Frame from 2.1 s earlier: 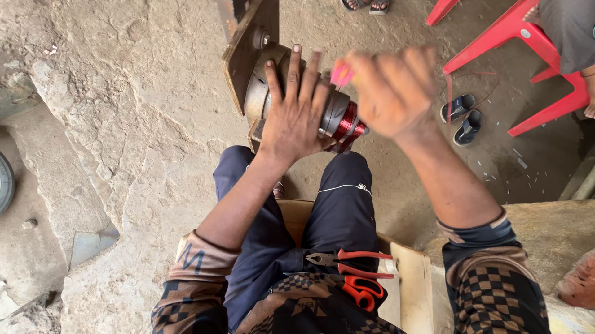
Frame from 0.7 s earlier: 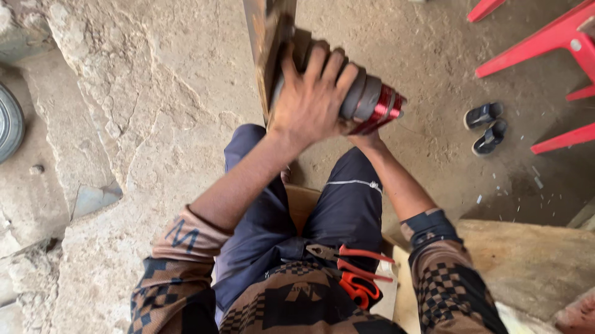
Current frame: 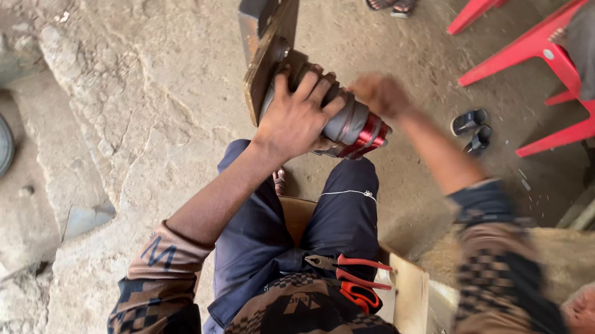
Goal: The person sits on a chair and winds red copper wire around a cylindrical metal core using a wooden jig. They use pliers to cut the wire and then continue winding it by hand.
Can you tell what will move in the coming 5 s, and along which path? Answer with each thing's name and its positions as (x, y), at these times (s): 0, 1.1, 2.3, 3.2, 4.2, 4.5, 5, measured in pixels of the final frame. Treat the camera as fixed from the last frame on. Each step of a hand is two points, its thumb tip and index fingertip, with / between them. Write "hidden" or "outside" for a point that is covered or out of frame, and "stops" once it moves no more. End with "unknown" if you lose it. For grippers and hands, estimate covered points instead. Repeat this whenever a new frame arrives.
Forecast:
pink-tipped wire guide tube: hidden hidden (361, 129) (385, 70) (298, 193) (295, 197) (290, 205)
red copper wire: (367, 135) (365, 140) (354, 144) (363, 143) (355, 139) (353, 138) (355, 133)
left hand: (327, 148)/(343, 92) (322, 139)/(343, 92) (323, 140)/(340, 97) (316, 149)/(341, 99) (312, 141)/(335, 93) (311, 141)/(335, 89) (318, 137)/(335, 87)
right hand: (359, 90)/(349, 85) (346, 104)/(339, 88) (346, 150)/(346, 138) (347, 151)/(339, 132) (317, 184)/(307, 181) (327, 151)/(321, 143) (300, 207)/(285, 206)

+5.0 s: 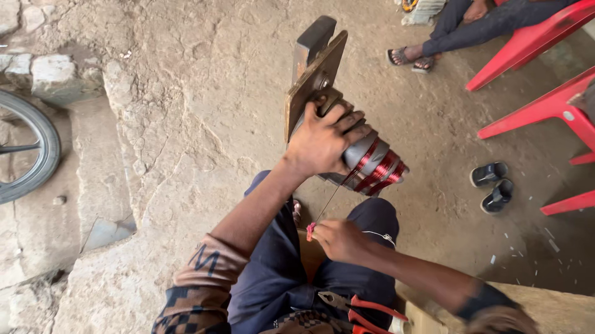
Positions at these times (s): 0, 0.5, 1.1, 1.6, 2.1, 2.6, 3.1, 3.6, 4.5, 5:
pink-tipped wire guide tube: (311, 231) (370, 182) (330, 196) (320, 227) (394, 123) (335, 193) (331, 214) (388, 131) (318, 212) (341, 202)
right hand: (321, 234)/(307, 231) (359, 212)/(347, 205) (337, 200)/(327, 191) (335, 223)/(325, 215) (358, 192)/(353, 182) (342, 197)/(338, 187) (337, 217)/(329, 216) (356, 184)/(350, 179) (336, 203)/(326, 198) (356, 203)/(350, 201)

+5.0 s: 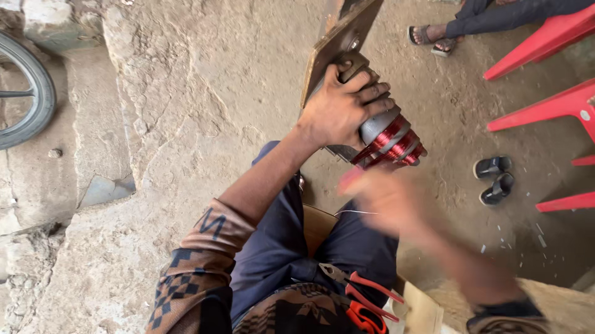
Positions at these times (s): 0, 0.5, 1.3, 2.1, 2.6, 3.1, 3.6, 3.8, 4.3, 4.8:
pink-tipped wire guide tube: (351, 182) (430, 101) (352, 183) (331, 194) (351, 178) (425, 100) (346, 189) (320, 219) (379, 158) (429, 98)
left hand: (364, 148)/(389, 104) (364, 146)/(391, 105) (356, 139)/(379, 86) (355, 142)/(386, 92) (358, 141)/(381, 90) (361, 152)/(383, 97) (364, 146)/(383, 91) (361, 143)/(381, 88) (360, 144)/(380, 92) (364, 144)/(386, 89)
right hand: (366, 184)/(360, 182) (402, 138)/(398, 134) (367, 185)/(357, 177) (356, 186)/(346, 180) (370, 179)/(361, 179) (407, 133)/(401, 132) (391, 147)/(385, 143) (347, 200)/(338, 196) (371, 178)/(360, 172) (392, 143)/(381, 134)

